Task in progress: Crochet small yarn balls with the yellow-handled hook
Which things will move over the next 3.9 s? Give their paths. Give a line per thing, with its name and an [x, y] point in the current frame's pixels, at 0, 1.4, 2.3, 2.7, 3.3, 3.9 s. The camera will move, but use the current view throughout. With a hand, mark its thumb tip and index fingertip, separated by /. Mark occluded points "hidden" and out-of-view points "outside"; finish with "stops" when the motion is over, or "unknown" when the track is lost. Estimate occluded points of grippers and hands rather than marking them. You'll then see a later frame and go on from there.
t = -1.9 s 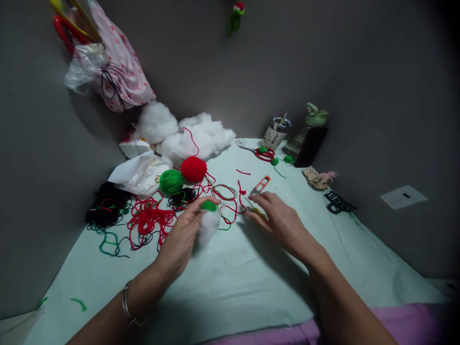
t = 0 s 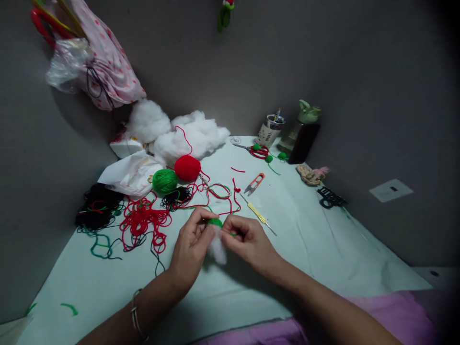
small green crochet ball with white stuffing: [216, 233] [212, 227] [212, 225] [219, 225] [208, 221] [211, 227]
left hand: [218, 224]/[216, 222] [219, 228]/[213, 225] [217, 224]/[212, 220] [218, 224]/[216, 219] [211, 218]/[206, 214] [213, 232]/[215, 222]
right hand: [221, 235]/[233, 243] [221, 238]/[227, 251] [219, 235]/[222, 247] [224, 224]/[237, 235] [218, 231]/[220, 239] [194, 202]/[190, 206]

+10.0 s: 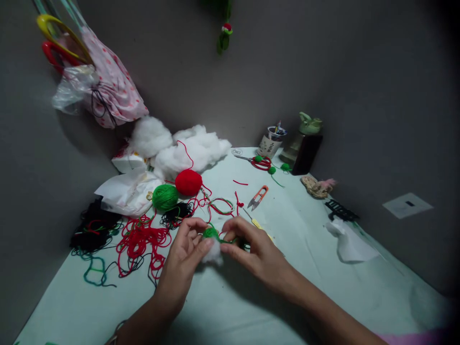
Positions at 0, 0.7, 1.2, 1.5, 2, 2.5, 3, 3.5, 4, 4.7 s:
small green crochet ball with white stuffing: [211, 241] [212, 245] [219, 246] [211, 249] [216, 247] [211, 252] [215, 246] [212, 246] stops
left hand: [214, 234]/[206, 228] [217, 241]/[211, 240] [225, 242]/[215, 239] [217, 243]/[206, 241] [216, 240]/[211, 238] [216, 240]/[209, 242] [222, 241]/[211, 238] [215, 237]/[207, 241] [213, 239]/[205, 243] [215, 243]/[210, 241]
right hand: [220, 246]/[222, 238] [220, 257]/[225, 271] [224, 242]/[235, 255] [221, 256]/[225, 268] [220, 248]/[231, 259] [219, 268]/[223, 271] [223, 245]/[225, 257] [223, 250]/[231, 261] [218, 246]/[223, 256] [217, 254]/[232, 270]

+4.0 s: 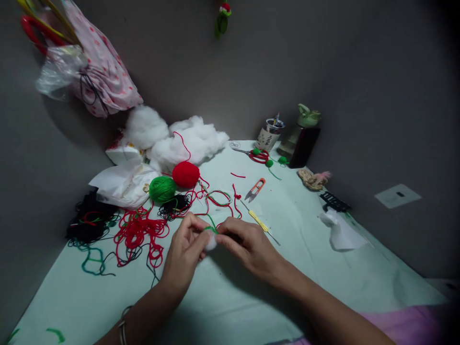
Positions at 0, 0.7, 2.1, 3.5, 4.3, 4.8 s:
yellow-handled crochet hook: [259, 221] [259, 221] hidden hidden [245, 259] [246, 248]
small green crochet ball with white stuffing: [211, 236] [208, 235] [207, 234] [201, 226] stops
left hand: [211, 229]/[203, 233] [213, 233]/[208, 231] [216, 231]/[205, 227] [205, 221]/[208, 211] [207, 228]/[210, 218] [205, 228]/[208, 214]
right hand: [216, 236]/[220, 245] [215, 243]/[229, 258] [219, 228]/[224, 226] [254, 217]/[247, 216] [219, 242]/[218, 252] [223, 233]/[221, 243]

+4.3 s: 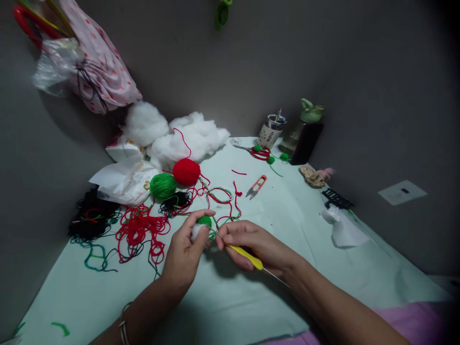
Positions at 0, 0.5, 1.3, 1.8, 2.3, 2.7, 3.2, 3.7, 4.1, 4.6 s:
yellow-handled crochet hook: [247, 256] [248, 245] [230, 283] [237, 271] [233, 227] [234, 226] [240, 241] [247, 260] [251, 255] hidden
small green crochet ball with white stuffing: [202, 226] [204, 224] [208, 230] [203, 226] [218, 229] [220, 229] [212, 227] [208, 227] [210, 228] [212, 233]
left hand: [208, 225]/[212, 215] [206, 225]/[209, 211] [208, 230]/[217, 227] [206, 229]/[207, 214] [227, 240]/[224, 216] [224, 229]/[225, 216] [217, 225]/[216, 217] [210, 225]/[210, 220] [211, 227]/[213, 223] [214, 232]/[215, 232]
right hand: [221, 238]/[219, 248] [224, 229]/[223, 240] [212, 275]/[225, 276] [224, 255]/[222, 260] [217, 228]/[217, 225] [219, 225]/[223, 228] [226, 219]/[220, 225] [219, 237]/[218, 250] [223, 230]/[222, 244] [220, 256]/[215, 263]

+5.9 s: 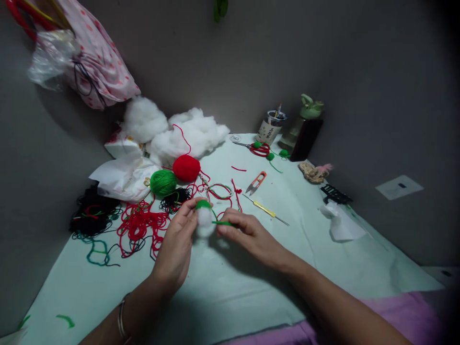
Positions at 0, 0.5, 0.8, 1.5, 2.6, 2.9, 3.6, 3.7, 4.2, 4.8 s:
small green crochet ball with white stuffing: [204, 214] [218, 221] [220, 224] [215, 225] [209, 223] [213, 225] stops
left hand: [203, 207]/[204, 200] [219, 219]/[214, 211] [222, 223]/[216, 214] [216, 221]/[213, 214] [212, 218]/[209, 213] [214, 221]/[210, 217] [219, 224]/[215, 219] [218, 225]/[213, 221] [212, 219]/[207, 221] [218, 224]/[212, 221]
right hand: [216, 228]/[220, 241] [224, 217]/[226, 216] [220, 221]/[231, 235] [217, 232]/[230, 241] [237, 229]/[251, 237] [220, 228]/[220, 236] [221, 233]/[224, 245] [219, 238]/[223, 252] [213, 231]/[218, 246] [218, 230]/[227, 246]

